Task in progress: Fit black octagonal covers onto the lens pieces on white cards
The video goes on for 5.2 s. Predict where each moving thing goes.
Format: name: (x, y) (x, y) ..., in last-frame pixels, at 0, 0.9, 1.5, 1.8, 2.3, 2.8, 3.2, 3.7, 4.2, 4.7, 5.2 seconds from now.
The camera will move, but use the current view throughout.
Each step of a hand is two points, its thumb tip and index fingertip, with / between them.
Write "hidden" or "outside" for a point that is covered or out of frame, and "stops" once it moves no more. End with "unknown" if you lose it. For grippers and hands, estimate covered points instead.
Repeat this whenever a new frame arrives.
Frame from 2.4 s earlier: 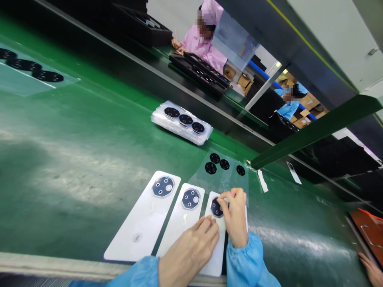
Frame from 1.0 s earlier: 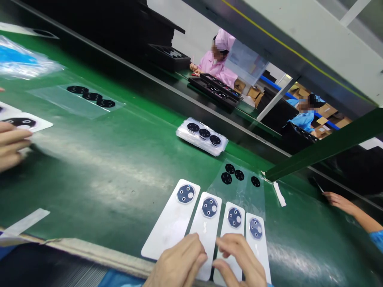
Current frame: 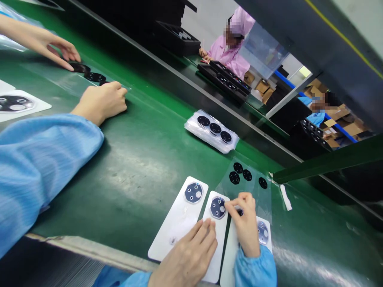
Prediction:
small black sticky dab: (225, 204) (218, 211) (221, 207) hidden hidden hidden (247, 233) (206, 205) (195, 200) hidden hidden
left hand: (206, 244)/(216, 234) (204, 242)/(216, 236) (205, 241)/(216, 237) (204, 242)/(216, 238) (204, 242)/(215, 236) (202, 242)/(215, 236) (206, 242)/(217, 239) (178, 238)/(186, 223) (175, 233)/(189, 219) (173, 235)/(186, 225) (169, 235)/(186, 226)
right hand: (227, 205)/(225, 212) (223, 209)/(220, 218) (224, 206)/(222, 214) (222, 199)/(221, 207) (220, 202)/(217, 209) (223, 201)/(216, 207) (251, 217)/(246, 241) (207, 205)/(209, 204) (200, 200)/(198, 201) (196, 199)/(191, 206) (198, 197)/(194, 202)

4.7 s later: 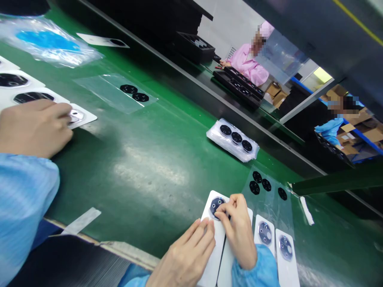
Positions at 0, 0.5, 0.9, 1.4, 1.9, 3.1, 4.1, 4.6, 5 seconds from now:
white card with lens piece: (209, 238) (209, 238) (209, 238) (209, 238) (223, 242) (220, 236) (219, 230) (217, 232) (218, 234)
blue protective film: (217, 207) (217, 207) (217, 207) (217, 207) (225, 211) (234, 215) stops
left hand: (207, 246)/(216, 235) (206, 246)/(216, 236) (209, 246)/(217, 236) (216, 245)/(219, 232) (214, 235)/(213, 204) (221, 220)/(229, 199) stops
right hand: (223, 209)/(218, 215) (225, 207)/(221, 212) (222, 209)/(219, 215) (249, 201)/(244, 203) (246, 202)/(242, 206) (259, 216)/(253, 218) stops

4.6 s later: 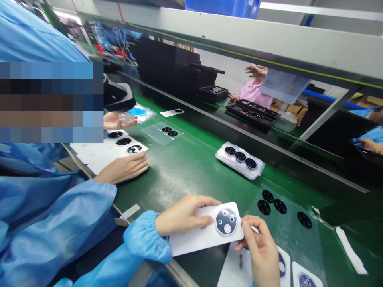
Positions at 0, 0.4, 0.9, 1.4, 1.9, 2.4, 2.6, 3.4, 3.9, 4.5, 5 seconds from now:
white card with lens piece: (206, 230) (207, 232) (219, 262) (224, 264) (222, 263) (221, 265) (221, 265) (219, 261) (218, 262) (217, 259) (217, 257)
small black sticky dab: hidden hidden hidden hidden hidden hidden hidden (232, 230) (241, 227) (251, 224) (249, 220)
blue protective film: (226, 222) (226, 222) (232, 234) (232, 236) (231, 236) (230, 236) (229, 236) (228, 233) (226, 233) (226, 229) (225, 227)
left hand: (212, 220)/(224, 206) (213, 221)/(223, 206) (227, 247)/(220, 234) (233, 252)/(229, 241) (231, 251)/(226, 240) (230, 251)/(225, 239) (229, 250)/(225, 239) (225, 239)/(225, 236) (221, 239)/(225, 235) (222, 237)/(220, 236) (221, 234)/(218, 234)
right hand: (246, 222)/(244, 227) (247, 223)/(245, 228) (250, 221)/(248, 223) (249, 216)/(246, 221) (247, 215)/(246, 220) (255, 217)/(256, 218) (257, 215)/(253, 218) (238, 229)/(238, 224) (229, 238)/(224, 236) (253, 216)/(249, 229) (250, 220)/(254, 218)

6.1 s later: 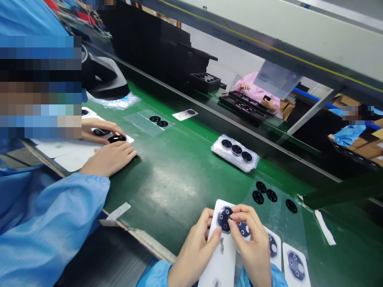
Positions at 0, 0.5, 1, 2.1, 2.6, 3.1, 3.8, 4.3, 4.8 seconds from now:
white card with lens piece: (220, 247) (220, 248) (219, 248) (219, 244) (220, 243) (219, 243) (218, 244) (207, 237) (207, 234)
small black sticky dab: hidden hidden hidden hidden hidden hidden hidden (269, 205) (270, 196)
blue protective film: (226, 218) (226, 218) (225, 220) (226, 217) (225, 216) (224, 216) (225, 217) (218, 207) (218, 208)
left hand: (223, 226)/(223, 222) (223, 228)/(226, 223) (223, 227)/(222, 224) (226, 222)/(221, 223) (223, 222)/(222, 219) (222, 222)/(221, 220) (223, 225)/(225, 222) (216, 214)/(215, 205) (209, 214)/(211, 199)

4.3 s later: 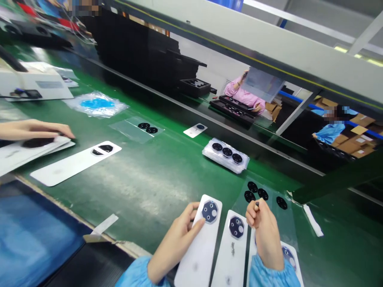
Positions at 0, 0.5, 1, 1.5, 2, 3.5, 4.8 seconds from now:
small black sticky dab: (257, 203) (258, 194) (235, 177) (233, 172) hidden hidden (235, 175)
blue protective film: (209, 210) (211, 211) (211, 213) (211, 213) (211, 213) (209, 224) hidden
left hand: (207, 217)/(207, 209) (201, 218)/(203, 203) (206, 202)/(209, 208) (209, 207)/(212, 214) (205, 205)/(213, 210) (201, 224)/(199, 237) (237, 216)/(239, 222)
right hand: (258, 197)/(255, 212) (258, 196)/(258, 195) (232, 180)/(234, 177) (231, 181)/(232, 176) (229, 224)/(228, 221) (217, 249)/(208, 238) (251, 258)/(238, 251)

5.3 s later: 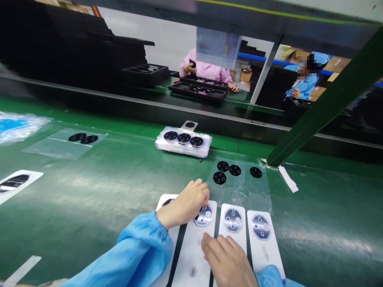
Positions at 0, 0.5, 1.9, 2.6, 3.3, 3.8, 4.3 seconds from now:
blue protective film: (203, 214) (206, 216) (261, 241) hidden hidden hidden hidden
blue protective film: (233, 220) (233, 220) (233, 220) (233, 220) (233, 220) (235, 220) (260, 272)
left hand: (203, 197)/(204, 206) (198, 215)/(200, 226) (259, 252)/(262, 262) (223, 218)/(232, 213) (233, 203)/(235, 210) (226, 223)/(232, 234) (248, 262)/(255, 276)
right hand: (209, 249)/(201, 241) (209, 250)/(200, 239) (262, 230)/(252, 226) (249, 249)/(233, 245) (246, 254)/(232, 244) (246, 255)/(233, 243) (261, 256)/(243, 252)

